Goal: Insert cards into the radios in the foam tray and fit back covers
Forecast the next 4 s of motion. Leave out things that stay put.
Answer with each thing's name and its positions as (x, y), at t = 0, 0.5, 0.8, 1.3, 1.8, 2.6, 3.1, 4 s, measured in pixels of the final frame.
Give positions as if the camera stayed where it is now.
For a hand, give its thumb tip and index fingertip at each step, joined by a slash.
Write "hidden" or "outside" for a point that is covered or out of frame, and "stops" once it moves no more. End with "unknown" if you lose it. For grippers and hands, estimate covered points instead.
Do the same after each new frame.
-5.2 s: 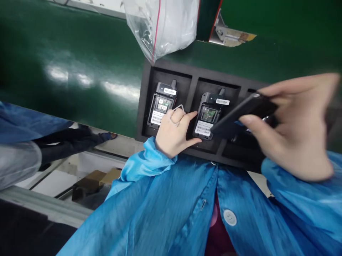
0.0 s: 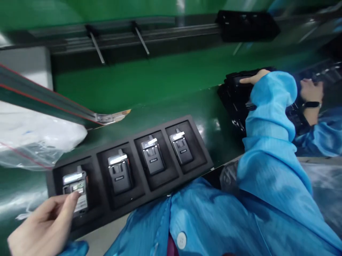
black handheld radio: (76, 191) (76, 191) (76, 191) (83, 193) (83, 190) (74, 194) (67, 191) (135, 181)
black radio back cover: (245, 82) (197, 114) (160, 139) (74, 196) (82, 191) (74, 195) (66, 195) (135, 187)
bunch of clear rubber seals: hidden outside (26, 244) (56, 218) (55, 217) (59, 207) hidden hidden

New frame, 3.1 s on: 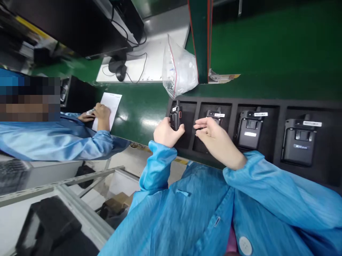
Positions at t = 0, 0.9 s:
black handheld radio: (176, 117) (254, 134)
black radio back cover: (174, 119) (251, 140)
left hand: (181, 126)/(173, 123) (274, 130)/(244, 134)
right hand: (197, 132)/(195, 124) (268, 128)/(241, 118)

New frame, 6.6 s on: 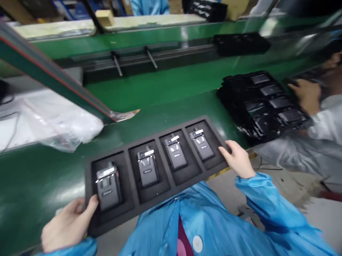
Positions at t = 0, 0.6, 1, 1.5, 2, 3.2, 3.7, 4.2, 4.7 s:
black four-slot foam tray: (161, 165) (168, 102) (172, 99) (170, 100) stops
black handheld radio: (108, 186) (110, 118) (136, 107) stops
black radio back cover: (148, 170) (152, 107) (161, 102) stops
black radio back cover: (109, 190) (110, 120) (136, 109) stops
bunch of clear rubber seals: hidden hidden hidden hidden (158, 153) hidden (189, 143) stops
clear rubber seal: hidden hidden hidden hidden hidden (206, 136) (197, 139) stops
right hand: (219, 147)/(222, 145) (228, 92)/(234, 92) (213, 86)/(223, 92) (209, 91)/(215, 91) (188, 138)/(185, 135) (209, 138)/(210, 138) (201, 136)/(202, 137) (201, 136)/(202, 138) (205, 134)/(200, 133)

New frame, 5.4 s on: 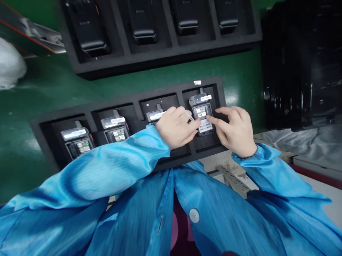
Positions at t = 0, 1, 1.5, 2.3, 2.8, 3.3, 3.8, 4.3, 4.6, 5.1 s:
black four-slot foam tray: (167, 25) (167, 25) (167, 25) outside outside outside outside hidden hidden hidden
black handheld radio: (89, 28) (89, 28) (89, 28) outside hidden hidden hidden hidden hidden hidden
black radio back cover: (143, 21) (143, 21) (143, 21) outside hidden hidden hidden hidden hidden hidden
black radio back cover: (89, 29) (89, 29) (89, 29) outside hidden hidden hidden hidden hidden hidden
bunch of clear rubber seals: (188, 116) (188, 109) (185, 116) hidden hidden hidden (137, 146) (105, 134) (143, 137) (145, 131)
clear rubber seal: hidden hidden hidden hidden hidden hidden (140, 150) (158, 132) stops
left hand: (195, 129)/(197, 120) (196, 124)/(195, 112) (194, 131)/(196, 118) (145, 165)/(153, 150) (52, 148)/(93, 181) (37, 144)/(96, 192) (105, 133)/(138, 133) (128, 150)/(141, 147) (150, 152)/(157, 136) (156, 156)/(159, 135)
right hand: (219, 125)/(208, 117) (211, 124)/(206, 111) (198, 76)/(193, 70) (161, 35)/(173, 29) outside (126, 164)/(137, 160) (151, 152)/(152, 154) (165, 128)/(167, 130) (163, 124)/(166, 124) (169, 127)/(166, 122)

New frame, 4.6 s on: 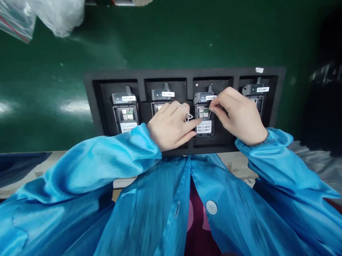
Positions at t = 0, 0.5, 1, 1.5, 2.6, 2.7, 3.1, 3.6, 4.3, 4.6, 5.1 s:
bunch of clear rubber seals: (188, 117) (189, 111) (190, 111) (191, 102) (171, 113) (167, 123) hidden hidden hidden hidden (141, 109)
clear rubber seal: (204, 112) (204, 112) (204, 112) (204, 112) (204, 112) (204, 113) hidden hidden (176, 121) hidden hidden
clear rubber seal: hidden hidden hidden hidden hidden hidden (150, 138) (146, 133) (156, 125) (161, 112) (161, 111)
left hand: (194, 132)/(200, 119) (196, 138)/(202, 118) (198, 140)/(201, 115) (203, 132)/(199, 107) (184, 140)/(189, 134) (167, 141)/(174, 147) (121, 140)/(136, 156) (131, 136)/(147, 125) (121, 120)/(132, 112) (130, 135)/(144, 131) (159, 137)/(159, 118)
right hand: (214, 106)/(212, 108) (220, 111)/(216, 105) (215, 129)/(211, 115) (211, 125)/(210, 108) (212, 126)/(212, 110) (212, 126)/(213, 110) (161, 136)/(156, 125) (153, 134)/(147, 122) (163, 124)/(166, 125) (168, 111)/(169, 114) (168, 105)/(171, 107)

